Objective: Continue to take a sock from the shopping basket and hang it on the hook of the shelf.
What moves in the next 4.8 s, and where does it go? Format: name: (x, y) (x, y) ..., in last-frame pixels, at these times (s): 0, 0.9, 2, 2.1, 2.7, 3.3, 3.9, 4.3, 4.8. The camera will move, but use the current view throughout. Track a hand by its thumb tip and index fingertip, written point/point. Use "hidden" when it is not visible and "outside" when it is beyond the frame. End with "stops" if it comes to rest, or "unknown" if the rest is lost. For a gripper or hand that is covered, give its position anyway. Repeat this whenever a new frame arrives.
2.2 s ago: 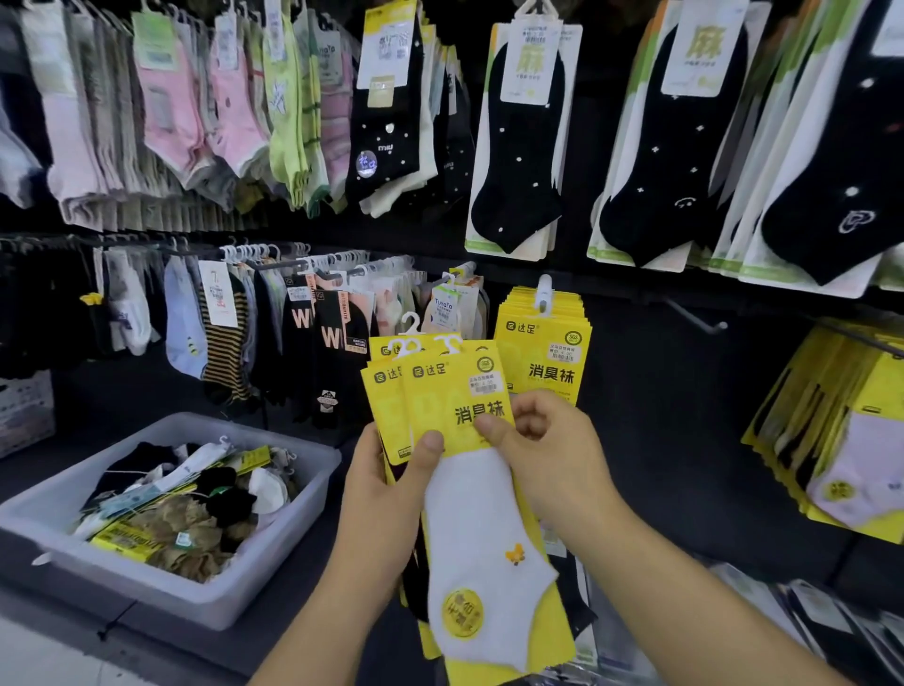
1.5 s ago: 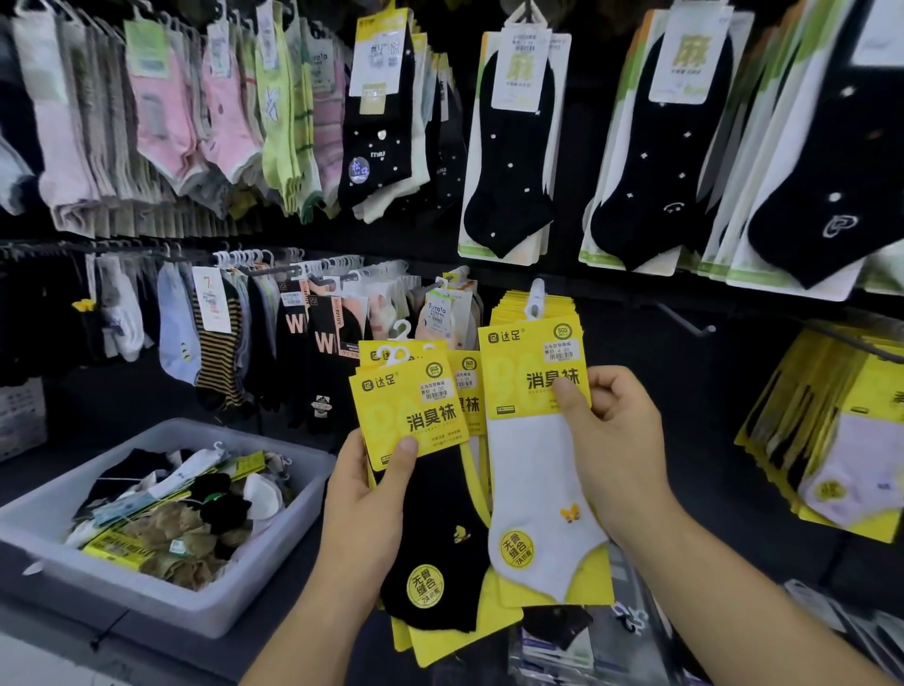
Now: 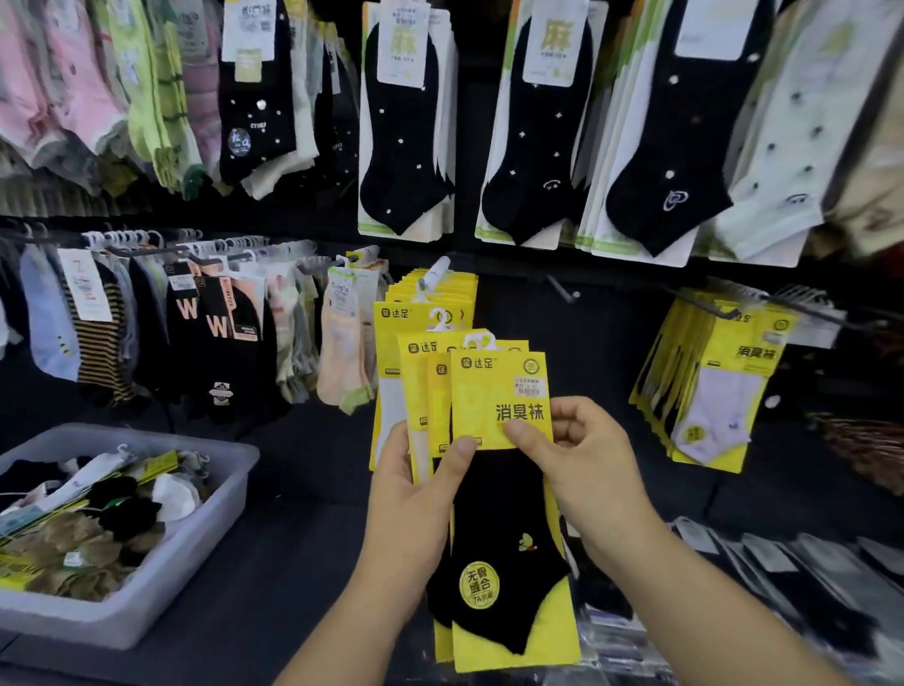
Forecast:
black sock pack with emblem: (506, 506) (578, 413) (526, 516) (511, 516) (498, 511) (480, 489) (476, 491) (472, 490) (471, 498)
plain black sock pack: (439, 424) (461, 485) (445, 482) (438, 414) (429, 424) (426, 423) (425, 426) (429, 423) (429, 418)
small white plastic hanger hook: (480, 339) (576, 290) (567, 304) (567, 304) (568, 302) (520, 367) (524, 386) (521, 394) (507, 391)
left hand: (464, 439)/(456, 412) (444, 431)/(447, 409) (451, 437)/(466, 422) (454, 438)/(469, 424) (466, 444)/(460, 415) (460, 445)/(453, 415) (452, 446)/(450, 413) (447, 449)/(444, 416) (448, 453)/(448, 423)
right hand: (504, 424)/(526, 410) (605, 360)/(608, 354) (541, 429)/(541, 427) (526, 431)/(534, 437) (569, 308)/(576, 289) (524, 360)/(524, 360) (529, 378)/(525, 386) (524, 385)/(517, 391) (508, 385)/(507, 388)

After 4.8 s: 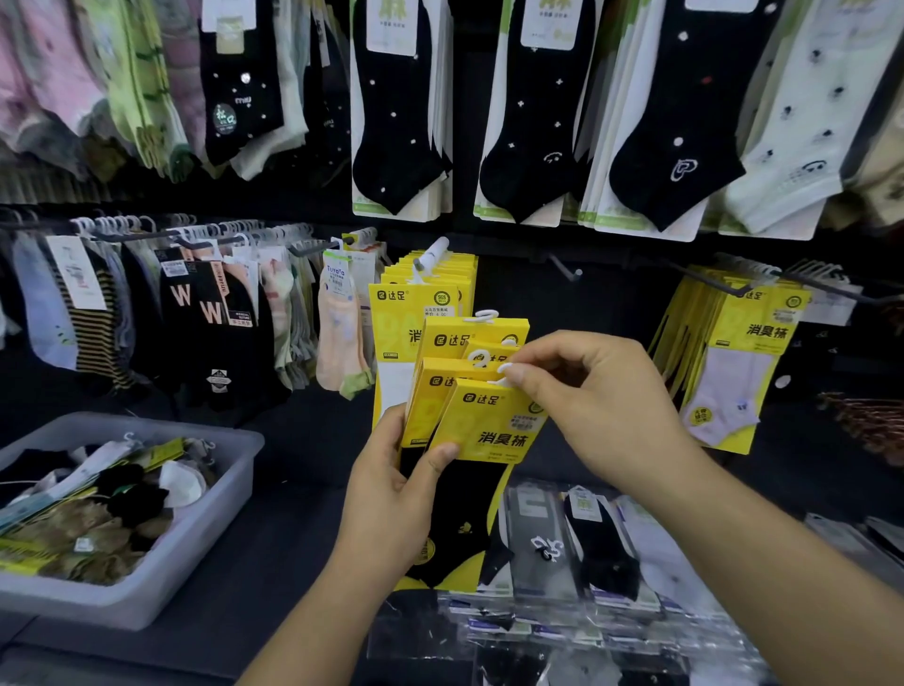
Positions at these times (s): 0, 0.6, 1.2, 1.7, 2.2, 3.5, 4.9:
black sock pack with emblem: (470, 484) (467, 493) (486, 497) (589, 408) (566, 384) (568, 306) hidden
plain black sock pack: (427, 403) (421, 412) (416, 412) (453, 470) (480, 485) (537, 462) (556, 363)
white sock pack with butterfly: hidden hidden hidden (506, 435) (536, 457) (475, 427) (491, 477)
beige sock pack with green motif: hidden hidden hidden hidden (435, 331) (443, 399) (429, 417)
small white plastic hanger hook: (506, 373) (504, 363) (491, 332) (591, 280) (567, 276) (568, 274) hidden
left hand: (447, 438)/(446, 407) (448, 435)/(442, 406) (453, 425)/(448, 398) (437, 418)/(446, 400) (459, 422)/(475, 405) (476, 429)/(486, 414) (454, 434)/(467, 416)
right hand: (507, 367)/(505, 371) (512, 359)/(512, 358) (513, 399)/(519, 395) (626, 336)/(625, 326) (593, 330)/(592, 324) (581, 370)/(586, 363) (592, 321)/(607, 335)

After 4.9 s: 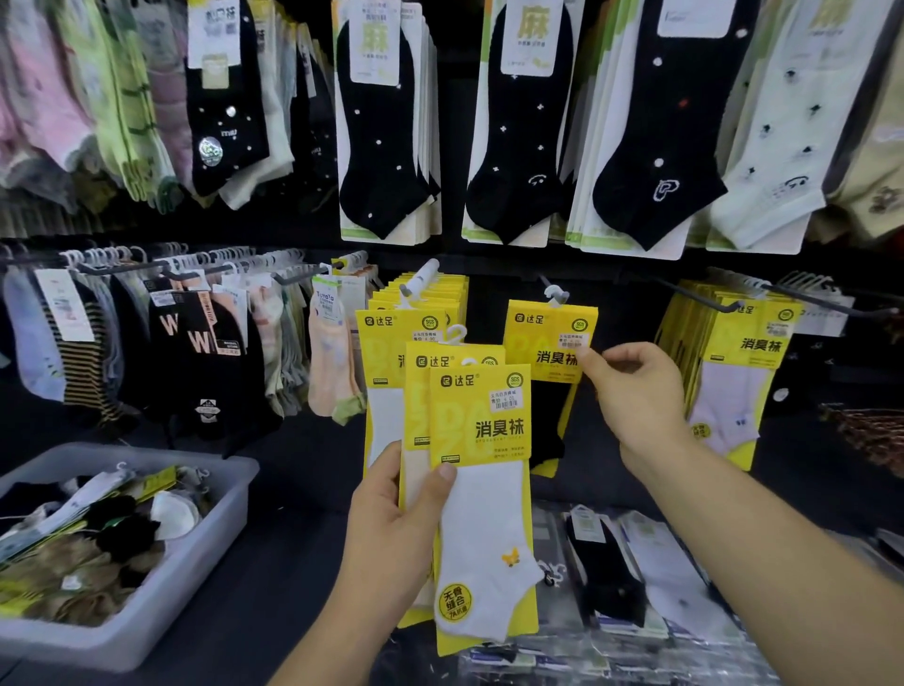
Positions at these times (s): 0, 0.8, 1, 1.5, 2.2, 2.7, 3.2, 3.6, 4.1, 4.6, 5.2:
plain black sock pack: (548, 385) (552, 329) (552, 329) (552, 329) hidden hidden hidden hidden hidden hidden hidden
white sock pack with butterfly: (483, 506) (514, 514) (516, 509) (551, 436) (549, 319) hidden hidden hidden hidden hidden hidden
beige sock pack with green motif: (418, 446) (458, 446) (458, 445) (461, 476) (515, 487) (536, 439) (527, 412) (540, 403) (531, 372) (535, 364) (535, 364)
left hand: (445, 462)/(457, 444) (485, 472)/(481, 457) (486, 469)/(483, 454) (446, 452)/(458, 453) (508, 440)/(527, 442) (527, 401)/(529, 397) (512, 404)/(516, 422) (540, 341)/(531, 331) (523, 302)/(521, 299) (548, 381)/(523, 344) outside
right hand: (583, 341)/(598, 354) (536, 377)/(534, 381) (544, 367)/(536, 371) (582, 287)/(577, 288) (564, 336)/(563, 347) (575, 285)/(571, 290) (569, 341)/(604, 290) (559, 356)/(577, 315) (557, 322)/(559, 304) (570, 387)/(588, 354) outside

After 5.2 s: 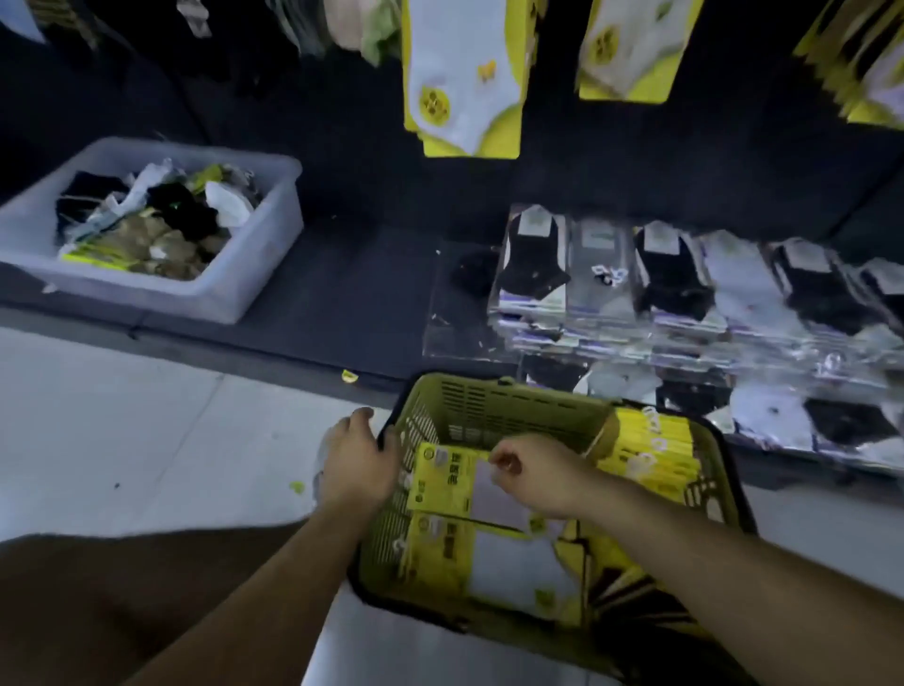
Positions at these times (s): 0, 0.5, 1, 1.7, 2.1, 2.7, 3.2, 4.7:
lilac sock pack: (480, 489) (484, 494) (435, 452) (373, 473) (371, 472) hidden hidden hidden
light grey sock pack: hidden hidden (527, 505) (504, 492) (499, 464) (426, 395) (458, 103) outside
black sock pack with emblem: hidden hidden hidden hidden hidden hidden (326, 75) (359, 68)
left hand: (390, 431)/(375, 423) (395, 465)/(387, 468) (424, 432)/(411, 427) (354, 441)/(357, 433) (350, 437)/(350, 430) (389, 341)/(381, 346) (376, 19)/(343, 31) outside
right hand: (494, 467)/(489, 462) (476, 480)/(482, 453) (442, 430)/(442, 423) (479, 548)/(493, 548) (506, 427)/(518, 438) (435, 321)/(458, 344) outside outside

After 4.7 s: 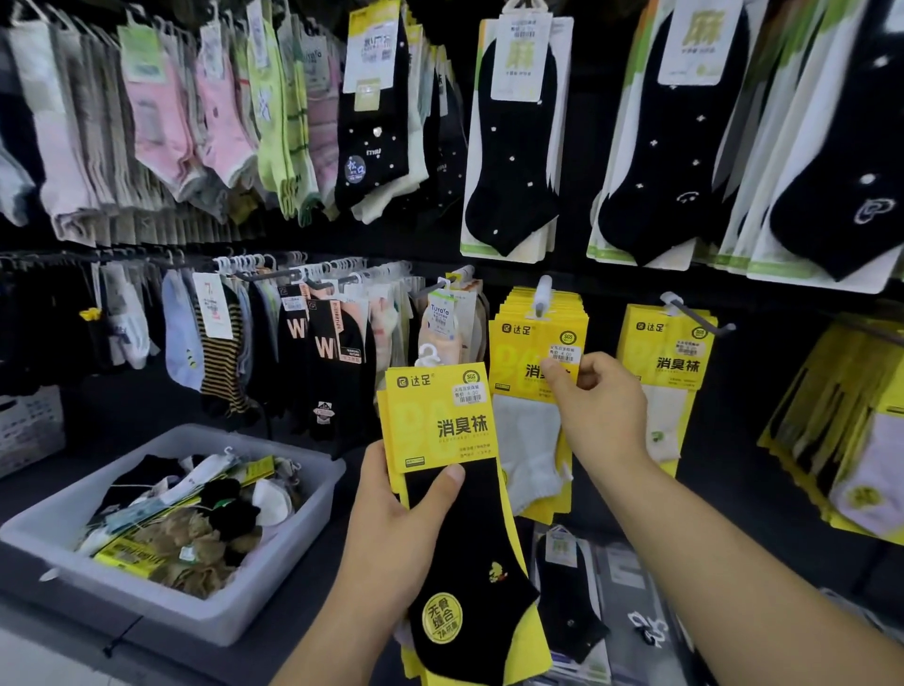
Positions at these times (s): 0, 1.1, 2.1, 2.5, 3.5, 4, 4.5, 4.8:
lilac sock pack: hidden hidden hidden hidden hidden (455, 523) (452, 505) (442, 512)
light grey sock pack: (534, 417) (509, 441) (509, 441) (509, 441) hidden hidden hidden hidden
black sock pack with emblem: (463, 523) (503, 534) (576, 438) (564, 431) (536, 356) (536, 356) (536, 356) hidden
plain black sock pack: hidden hidden (458, 533) (458, 534) (485, 542) (527, 549) (522, 537) (534, 460)
left hand: (453, 465)/(425, 443) (503, 474)/(464, 441) (436, 453)/(432, 443) (427, 451)/(424, 444) (475, 459)/(455, 444) (494, 486)/(460, 450) (488, 479)/(459, 447) (446, 459)/(421, 438)
right hand: (548, 355)/(561, 382) (492, 421)/(519, 425) (582, 371)/(588, 361) (567, 361)/(569, 351) (484, 426)/(510, 427) (537, 391)/(546, 385) (542, 372)/(538, 385) (562, 296)/(559, 301)

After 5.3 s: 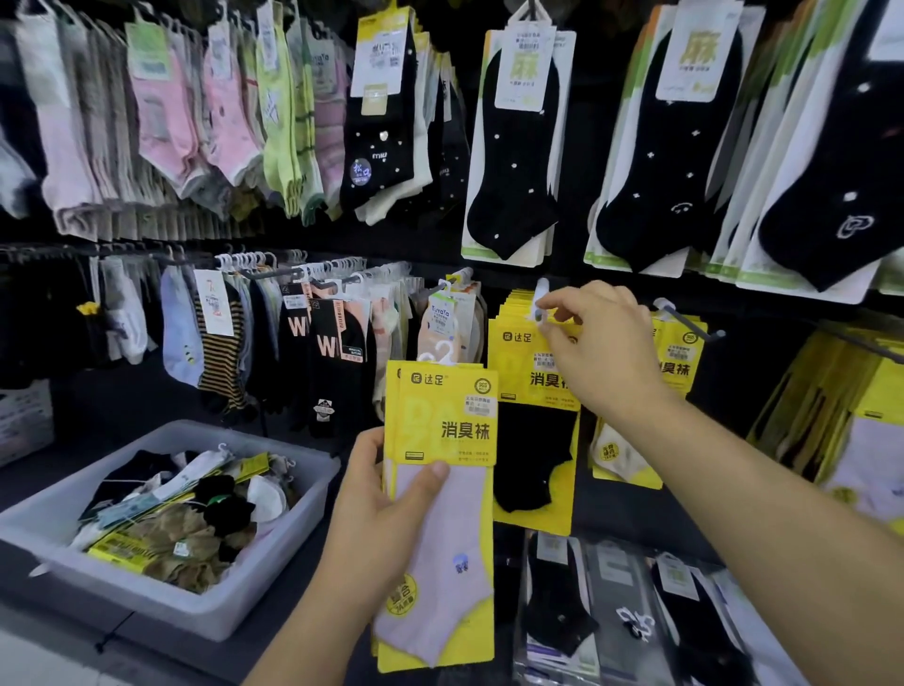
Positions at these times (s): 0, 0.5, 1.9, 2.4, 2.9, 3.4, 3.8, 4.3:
lilac sock pack: (438, 512) (497, 520) (535, 361) (535, 361) hidden hidden hidden hidden
plain black sock pack: (534, 421) (543, 348) hidden hidden hidden hidden hidden hidden
beige sock pack with green motif: hidden hidden (477, 517) (505, 531) (527, 459) (523, 433) (536, 338) hidden
beige sock pack with green motif: hidden hidden hidden (460, 432) (445, 498) (416, 494) (509, 497) (531, 454)
left hand: (438, 464)/(417, 443) (500, 466)/(470, 440) (475, 460)/(458, 438) (497, 477)/(476, 448) (442, 450)/(447, 437) (402, 440)/(412, 434) (495, 440)/(500, 423) (519, 398)/(515, 392)
right hand: (547, 316)/(536, 303) (515, 400)/(540, 420) (511, 410)/(523, 419) (537, 374)/(534, 382) (564, 298)/(556, 308) (554, 311)/(535, 306) (540, 366)/(547, 364) (567, 317)/(566, 323)

